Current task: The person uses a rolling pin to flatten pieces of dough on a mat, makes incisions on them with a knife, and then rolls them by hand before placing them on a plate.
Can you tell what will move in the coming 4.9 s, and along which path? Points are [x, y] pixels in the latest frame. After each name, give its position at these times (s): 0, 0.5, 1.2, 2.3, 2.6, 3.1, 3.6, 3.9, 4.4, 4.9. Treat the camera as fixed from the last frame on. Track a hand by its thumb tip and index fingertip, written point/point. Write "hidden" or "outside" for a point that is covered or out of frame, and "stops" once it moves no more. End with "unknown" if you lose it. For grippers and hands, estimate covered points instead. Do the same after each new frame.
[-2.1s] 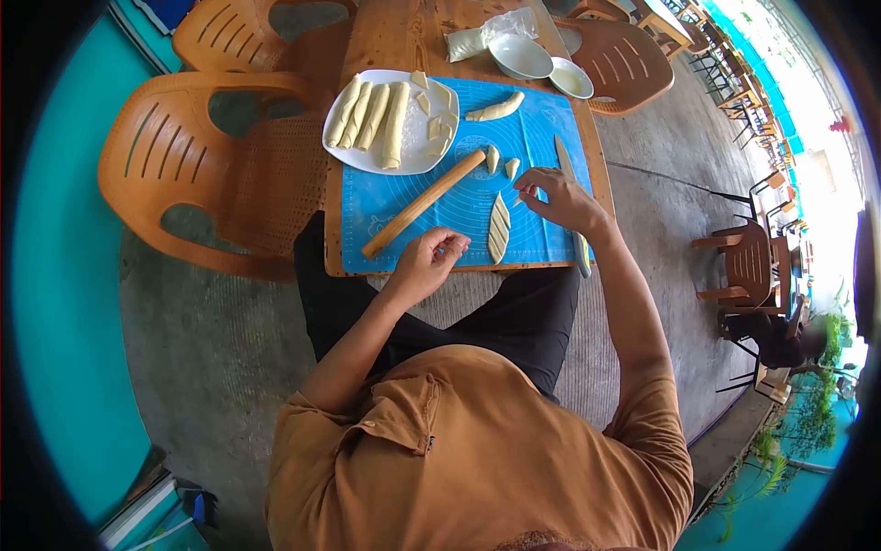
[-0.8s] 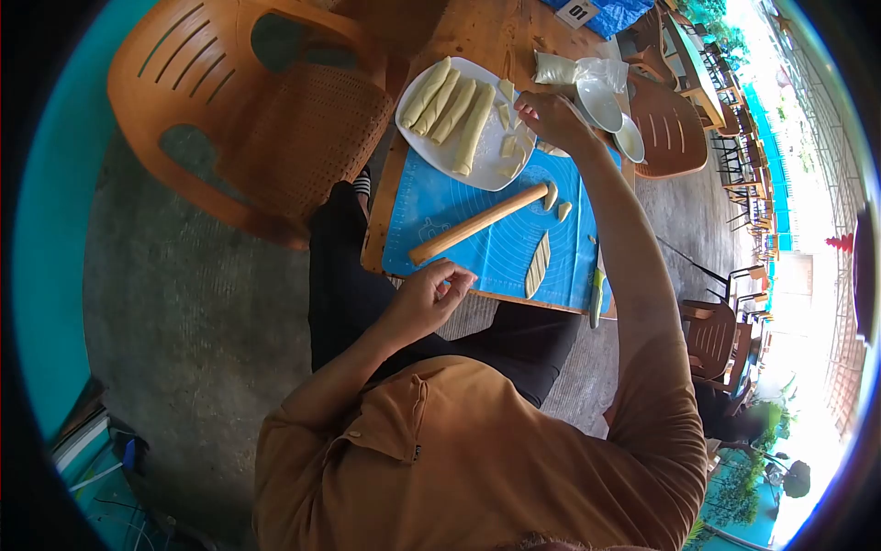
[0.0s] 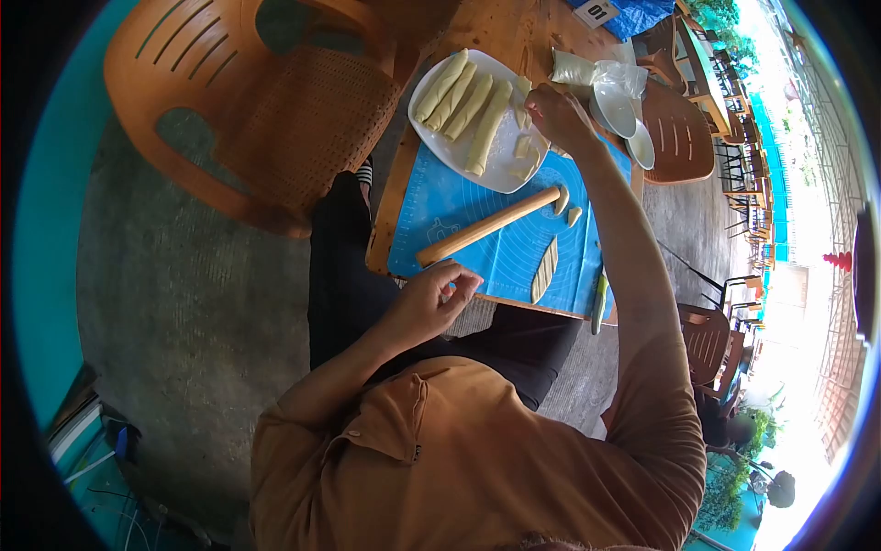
thin dough slice: [553, 251] [553, 251] [553, 251] [552, 259] [557, 262] [573, 247] [544, 156] [518, 144] [510, 131] [512, 135]
left hand: [477, 281]/[475, 281] [480, 283]/[480, 282] [495, 302]/[493, 302] [359, 219]/[369, 216] [375, 220]/[385, 216] [377, 222]/[385, 219] [338, 224]/[350, 220] [316, 223]/[327, 221] [316, 219]/[327, 218] [319, 217]/[329, 215]
right hand: [532, 106]/[528, 103] [561, 122]/[565, 115] [563, 252]/[558, 237] [557, 251]/[559, 242] [563, 253]/[565, 246] [580, 242]/[582, 234] [554, 149]/[554, 140] [526, 136]/[521, 127] [517, 122]/[511, 116] [559, 140]/[556, 127]

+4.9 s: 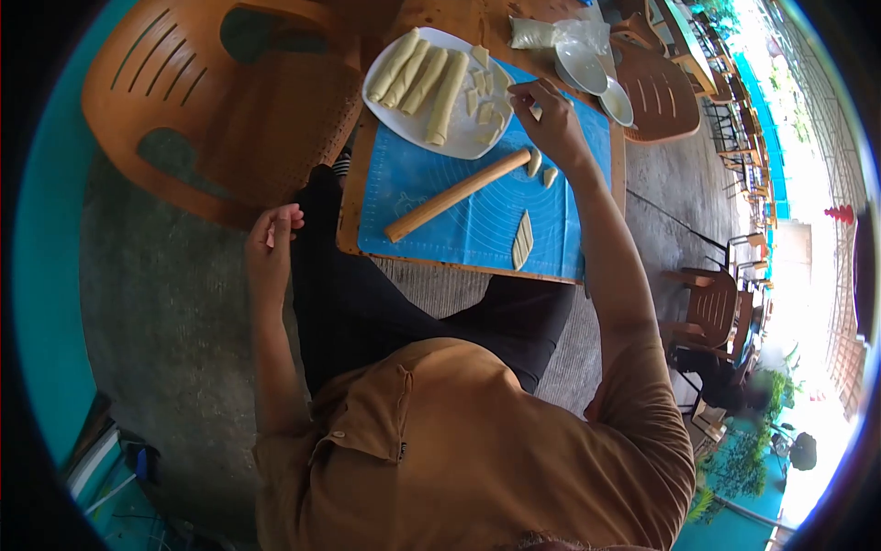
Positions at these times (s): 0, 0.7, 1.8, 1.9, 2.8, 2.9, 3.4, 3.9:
thin dough slice: [526, 229] [526, 229] [527, 238] [526, 238] [539, 249] [546, 248] [545, 177] [475, 136]
left hand: [286, 205]/[298, 204] [330, 199]/[342, 196] [519, 234]/[514, 228] [528, 228]/[522, 218] [522, 226]/[517, 223] [522, 224]/[518, 220] [510, 239]/[506, 232] [449, 254]/[448, 246]
right hand: [516, 98]/[512, 86] [533, 221]/[531, 208] [533, 229]/[535, 221] [533, 229]/[533, 222] [550, 242]/[555, 234] [558, 242]/[562, 234] [559, 168]/[562, 157] [483, 128]/[485, 117]

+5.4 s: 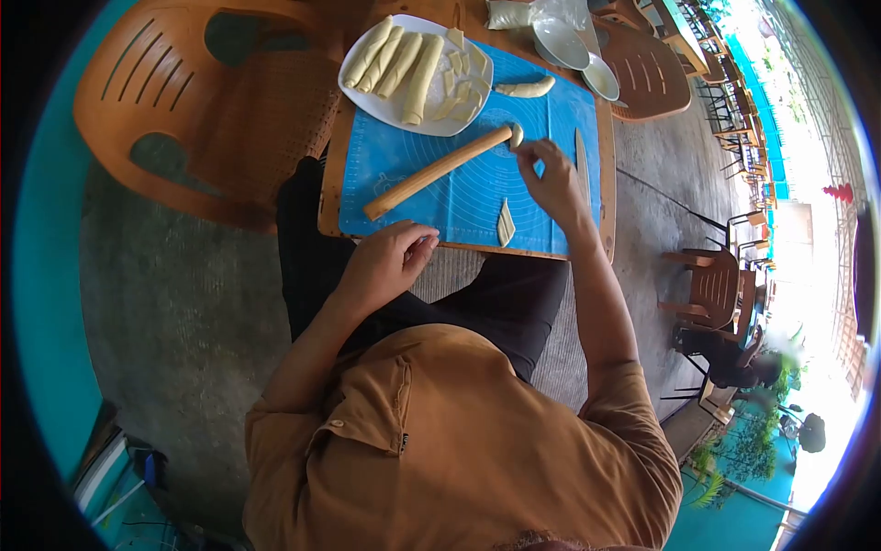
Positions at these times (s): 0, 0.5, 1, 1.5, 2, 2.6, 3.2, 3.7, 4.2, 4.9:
thin dough slice: [507, 220] [507, 220] [507, 220] [508, 226] [519, 236] [489, 122] [437, 95] [439, 94] hidden hidden
left hand: [434, 240]/[432, 233] [456, 252]/[453, 244] [458, 259]/[456, 251] [453, 262]/[450, 250] [453, 263]/[451, 254] [436, 262]/[439, 249] [413, 249]/[413, 239] [415, 247]/[413, 238] [426, 241]/[427, 232] [460, 257]/[459, 245]
right hand: [522, 152]/[519, 143] [512, 211]/[510, 197] [519, 211]/[512, 205] [513, 218]/[510, 209] [529, 227]/[528, 219] [498, 119]/[498, 107] [441, 86]/[438, 79] [440, 79]/[439, 67] [505, 131]/[505, 121] [497, 226]/[509, 221]

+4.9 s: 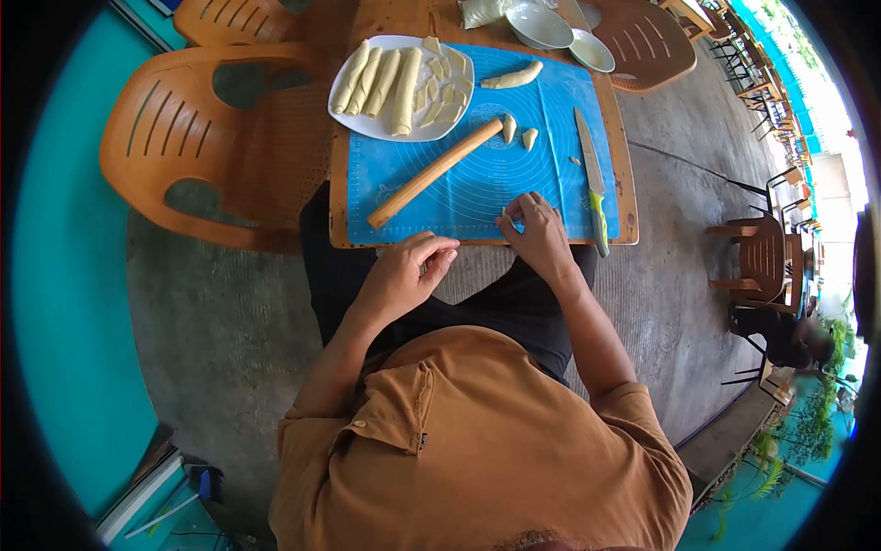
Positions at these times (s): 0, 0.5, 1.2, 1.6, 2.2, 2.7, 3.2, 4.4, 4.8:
thick dough roll: [405, 91] [405, 91] [405, 91] [408, 83] [407, 86] [394, 79] [374, 98] [420, 133] [513, 201]
thin dough slice: [505, 223] [507, 221] [527, 222] [539, 228] [542, 227] [535, 210] [426, 117] hidden hidden
left hand: [454, 251]/[454, 241] [445, 251]/[444, 243] [415, 104]/[392, 98] [415, 88]/[398, 88] [417, 85]/[392, 85] [400, 56]/[391, 61] [375, 65]/[382, 72] [431, 96]/[441, 115] [505, 221]/[491, 202]
right hand: [501, 218]/[513, 211] [505, 217]/[507, 205] [530, 212]/[534, 204] [543, 218]/[546, 210] [547, 218]/[550, 211] [540, 198]/[542, 192] [430, 110]/[434, 103] [483, 97]/[456, 109] [545, 182]/[540, 174]

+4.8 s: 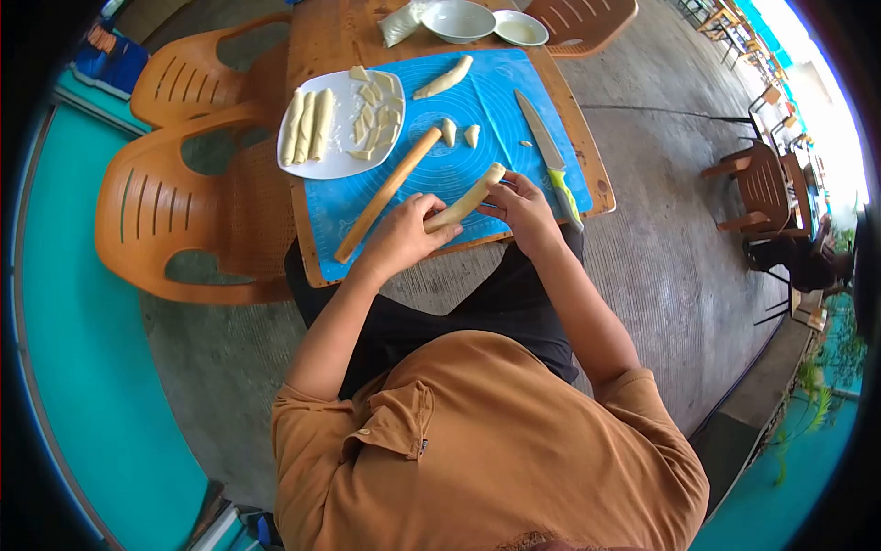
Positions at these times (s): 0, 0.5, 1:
thick dough roll: [464, 202] [443, 203] [434, 212]
left hand: [458, 225]/[442, 210] [435, 221]/[422, 205] [473, 200]/[466, 181]
right hand: [490, 176]/[488, 168] [476, 182]/[485, 168] [551, 186]/[565, 167]

